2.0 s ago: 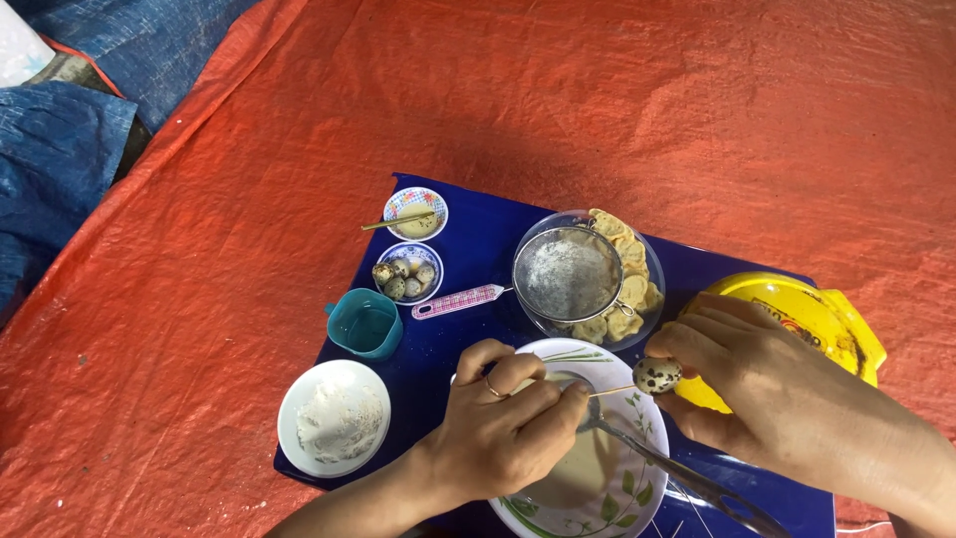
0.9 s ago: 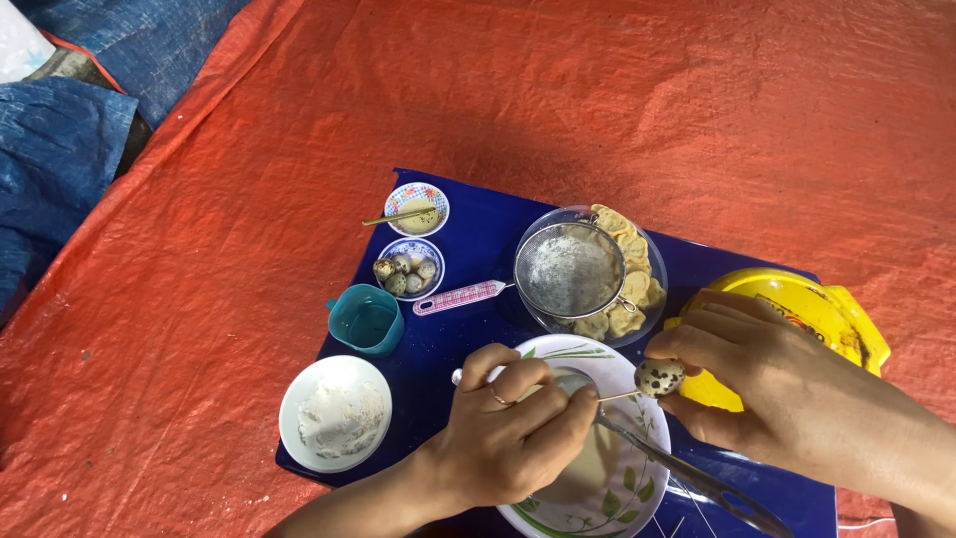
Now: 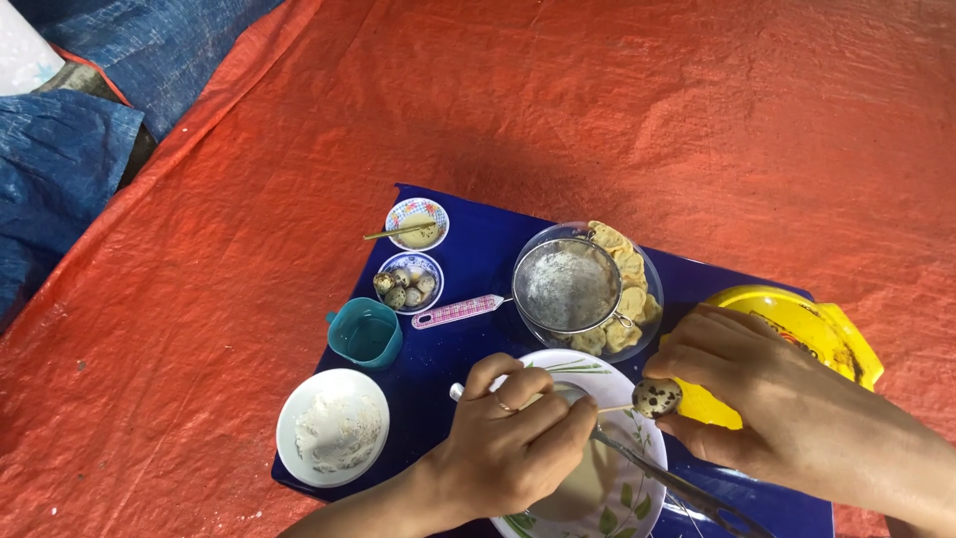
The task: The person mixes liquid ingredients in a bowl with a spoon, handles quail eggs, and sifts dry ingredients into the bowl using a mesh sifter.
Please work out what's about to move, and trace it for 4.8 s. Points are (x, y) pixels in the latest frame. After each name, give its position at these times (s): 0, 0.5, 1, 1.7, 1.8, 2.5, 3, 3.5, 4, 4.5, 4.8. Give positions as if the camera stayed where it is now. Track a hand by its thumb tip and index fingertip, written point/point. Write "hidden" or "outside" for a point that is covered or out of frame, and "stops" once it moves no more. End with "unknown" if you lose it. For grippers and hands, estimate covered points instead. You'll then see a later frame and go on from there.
speckled quail egg: (656, 396) (656, 399) (648, 407) (645, 401) (651, 395) (656, 402) (656, 393) (651, 399) (647, 396) (628, 396) (606, 404)
wooden toothpick: (614, 408) (614, 418) (610, 413) (603, 410) (600, 411) (605, 434) (603, 423) (603, 413) (600, 403) (592, 408) (574, 406)
left hand: (580, 414)/(589, 408) (576, 417)/(588, 413) (581, 415)/(586, 410) (564, 412)/(577, 408) (545, 415)/(563, 411) (558, 435)/(567, 425) (560, 437)/(572, 424) (564, 408)/(571, 413) (557, 402)/(568, 409) (560, 409)/(560, 415) (541, 417)/(540, 419)
right hand: (660, 430)/(646, 389) (658, 434)/(643, 395) (655, 438)/(639, 400) (646, 431)/(633, 390) (655, 428)/(642, 387) (669, 434)/(641, 391) (658, 427)/(639, 380) (654, 432)/(636, 389) (651, 429)/(633, 387) (636, 422)/(623, 388) (612, 435)/(593, 399)

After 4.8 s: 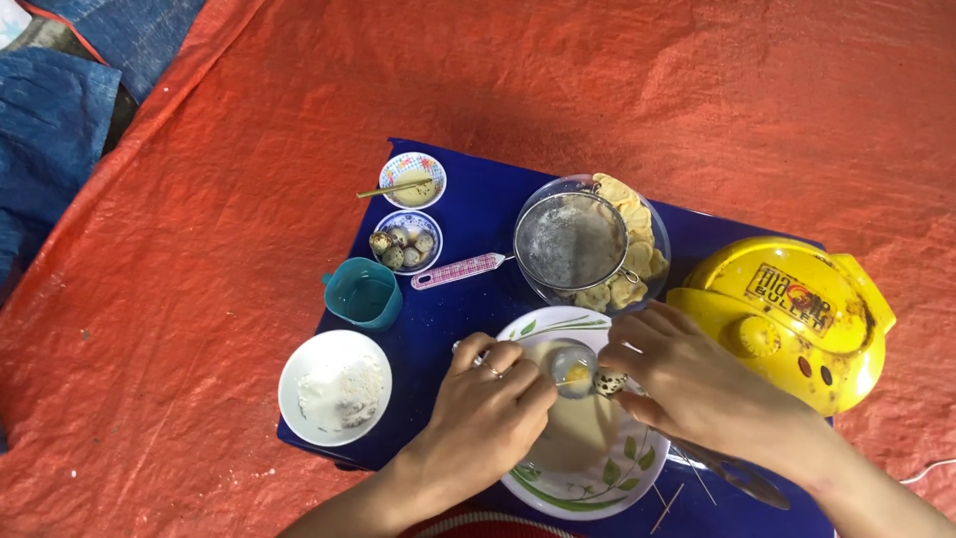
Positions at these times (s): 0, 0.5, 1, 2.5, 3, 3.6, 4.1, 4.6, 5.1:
speckled quail egg: (609, 381) (611, 359) (632, 368) (647, 365) hidden hidden (487, 235) hidden hidden
wooden toothpick: (577, 386) (551, 381) (584, 386) (606, 374) hidden hidden hidden hidden hidden
left hand: (542, 397)/(541, 398) (523, 389)/(515, 403) (547, 387)/(551, 385) (574, 376)/(568, 387) (644, 365)/(669, 329) (630, 369)/(687, 331) (475, 250)/(516, 178) (407, 218)/(411, 182) (420, 220)/(414, 177)
right hand: (615, 412)/(596, 376) (610, 391)/(601, 354) (643, 384)/(621, 358) (667, 372)/(623, 353) (661, 366)/(624, 372) (647, 369)/(619, 371) (727, 377)/(676, 320) (804, 440)/(762, 370) (797, 442)/(752, 378)

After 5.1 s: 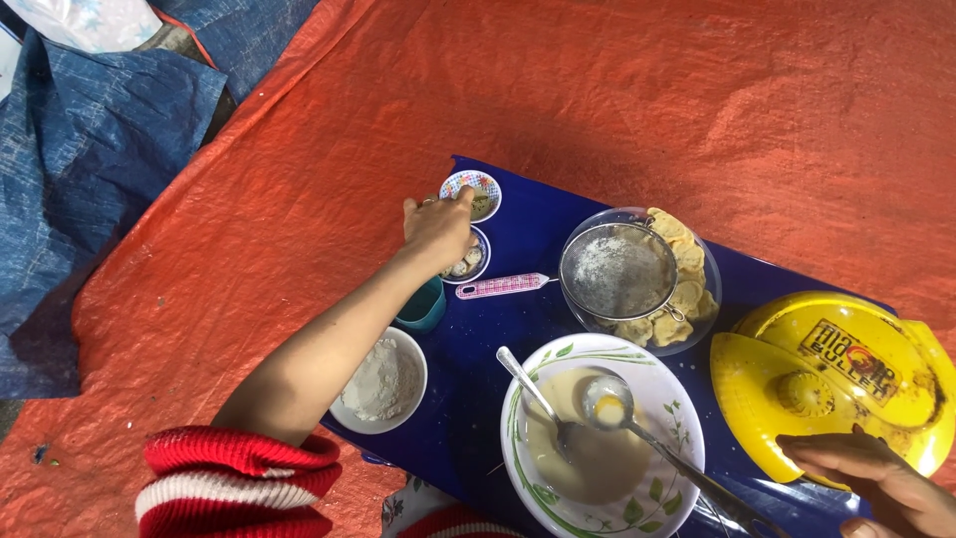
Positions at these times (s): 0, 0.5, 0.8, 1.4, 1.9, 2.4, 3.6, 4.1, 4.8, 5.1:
long-handled metal ladle: (681, 465) (681, 465) (681, 465) (679, 470) (677, 463) (680, 464) (654, 454) (663, 461) (662, 481) (646, 465)
small metal spoon: (538, 396) (538, 396) (538, 396) (554, 402) (603, 441) (557, 397) (554, 403) (572, 401) (571, 407) (538, 389)
left hand: (473, 239)/(472, 198) (495, 258)/(489, 225) (511, 361)/(500, 298) (507, 369)/(509, 335) (555, 431)/(570, 429) (523, 400)/(539, 392) (526, 422)/(538, 421) (548, 432)/(559, 424) (529, 420)/(537, 420) (504, 409)/(512, 413)
right hand: (844, 522)/(799, 445) (893, 533)/(867, 459) outside/(850, 503) outside/(747, 504) (710, 522)/(707, 499) (743, 514)/(716, 502) (689, 490)/(673, 484) (683, 500)/(683, 501) outside/(681, 537) outside/(657, 514)

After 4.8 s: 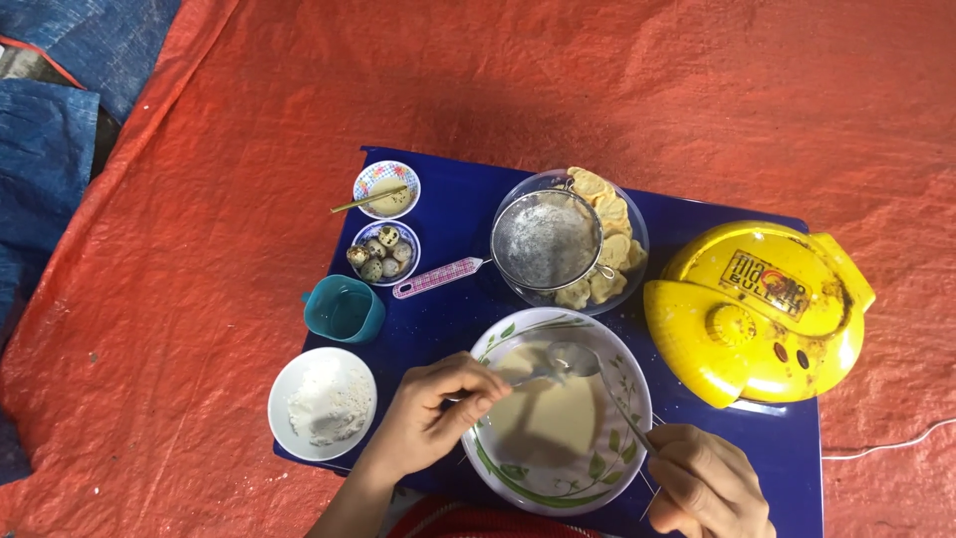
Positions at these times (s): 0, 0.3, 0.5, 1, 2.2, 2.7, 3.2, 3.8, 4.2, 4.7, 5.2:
long-handled metal ladle: (629, 423) (614, 410) (614, 405) (657, 408) (666, 419) (656, 425) (670, 422) (669, 424) (648, 427) (610, 416) (624, 404)
small metal spoon: (523, 380) (487, 369) (492, 365) (490, 376) (519, 366) (530, 384) (533, 378) (528, 380) (529, 385) (481, 368) (482, 356)
left hand: (492, 395)/(502, 393) (465, 390)/(475, 391) (462, 392)/(479, 389) (433, 407)/(462, 400) (468, 393)/(485, 391) (494, 437)/(503, 421) (472, 400)/(492, 397) (484, 425)/(500, 416) (494, 431)/(500, 413) (445, 400)/(455, 389) (466, 382)/(474, 377)
right hand: (658, 472)/(656, 469) (620, 498)/(631, 452) (641, 462)/(642, 452) (752, 399)/(699, 408) (766, 480)/(708, 443) (716, 478)/(689, 449) (709, 450)/(722, 467) (698, 459)/(714, 469) (679, 457)/(685, 481) (630, 487)/(625, 452) (682, 425)/(653, 436)

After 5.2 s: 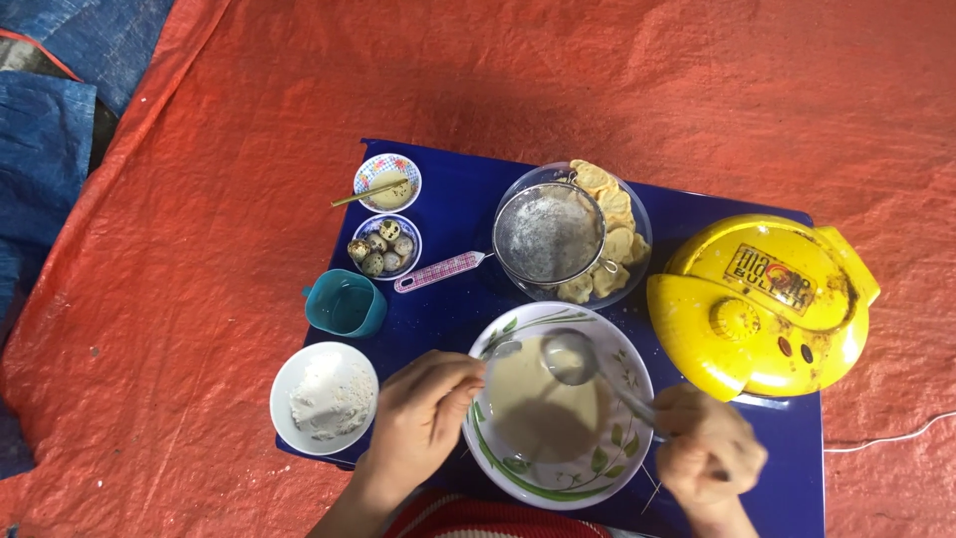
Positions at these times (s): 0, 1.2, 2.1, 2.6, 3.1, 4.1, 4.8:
long-handled metal ladle: (630, 400) (601, 424) (649, 437) (588, 427) (616, 415) (649, 403) (646, 393)
small metal spoon: (490, 354) (519, 343) (509, 351) (511, 346) (512, 353) (517, 349) (468, 378)
left hand: (473, 380)/(480, 375) (514, 378)/(514, 366) (513, 390)/(505, 382) (518, 394)/(508, 381) (514, 394)/(505, 384) (519, 386)/(508, 379) (443, 375)/(444, 373)
right hand: (692, 423)/(661, 434) (677, 432)/(641, 443) (720, 450)/(683, 458) (660, 443)/(624, 444) (679, 450)/(643, 448) (709, 408)/(679, 430) (716, 398)/(677, 412)

